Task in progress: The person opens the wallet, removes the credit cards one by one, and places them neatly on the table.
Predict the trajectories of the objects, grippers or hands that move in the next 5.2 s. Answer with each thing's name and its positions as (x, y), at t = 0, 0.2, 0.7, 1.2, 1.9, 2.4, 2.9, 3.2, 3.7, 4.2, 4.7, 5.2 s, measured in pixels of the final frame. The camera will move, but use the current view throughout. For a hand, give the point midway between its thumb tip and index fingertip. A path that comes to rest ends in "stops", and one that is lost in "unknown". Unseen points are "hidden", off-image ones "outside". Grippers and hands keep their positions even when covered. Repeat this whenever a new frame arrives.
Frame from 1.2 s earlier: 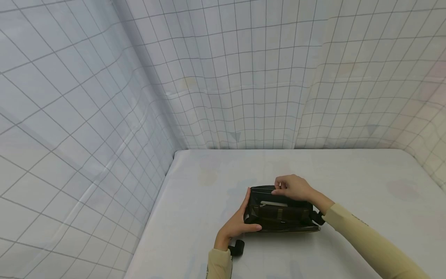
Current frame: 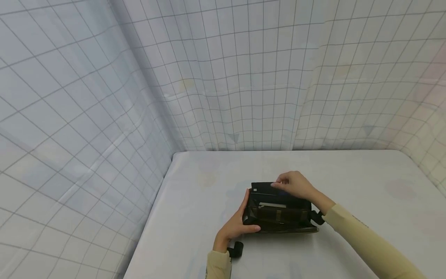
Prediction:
black credit card with chip: (265, 189) (265, 188) (269, 184) (278, 174) (310, 180) (321, 190) (323, 192) stops
right hand: (266, 187) (267, 185) (269, 180) (279, 171) (310, 175) (321, 184) (326, 189) (327, 191) stops

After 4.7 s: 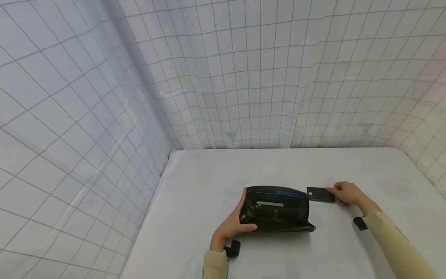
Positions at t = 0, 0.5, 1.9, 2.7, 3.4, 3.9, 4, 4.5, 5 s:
right hand: (324, 193) (324, 193) (298, 191) (290, 196) (293, 198) (293, 197) (293, 198) (291, 199) (290, 200)

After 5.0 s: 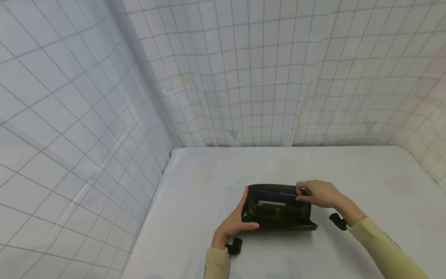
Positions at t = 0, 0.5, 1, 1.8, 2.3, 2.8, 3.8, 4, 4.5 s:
blue credit card: (291, 195) (291, 194) (292, 193) (292, 192) (293, 191) (294, 190) (295, 186) stops
right hand: (292, 199) (290, 199) (291, 198) (290, 193) (295, 193) (298, 194) (299, 192) (299, 190) (299, 187)

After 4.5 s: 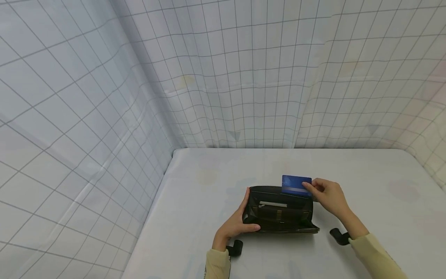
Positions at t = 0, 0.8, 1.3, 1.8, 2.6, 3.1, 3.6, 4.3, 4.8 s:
blue credit card: (297, 185) (301, 183) (313, 179) (323, 181) (349, 187) (356, 190) (358, 193) (357, 196) (356, 197)
right hand: (301, 190) (304, 184) (316, 180) (327, 181) (353, 187) (360, 190) (362, 194) (360, 195) (361, 197)

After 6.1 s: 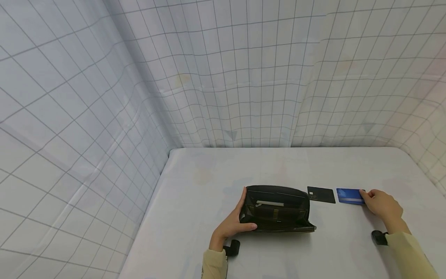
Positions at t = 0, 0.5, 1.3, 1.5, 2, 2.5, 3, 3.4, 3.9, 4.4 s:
right hand: (357, 196) (359, 198) (358, 200) (353, 197) (316, 186) (288, 188) (271, 192) (268, 196) stops

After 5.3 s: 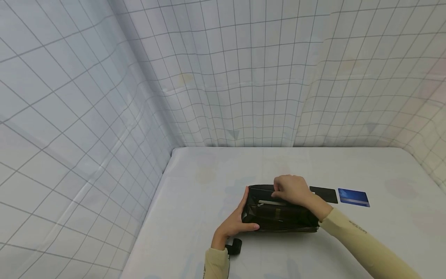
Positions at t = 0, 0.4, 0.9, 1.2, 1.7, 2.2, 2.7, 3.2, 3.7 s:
plain black card: (265, 192) (264, 192) (264, 190) (264, 190) (264, 189) (264, 187) (266, 184) (275, 173) (292, 170)
right hand: (268, 194) (269, 191) (269, 190) (269, 190) (269, 188) (267, 186) (269, 182) (278, 174) (296, 168)

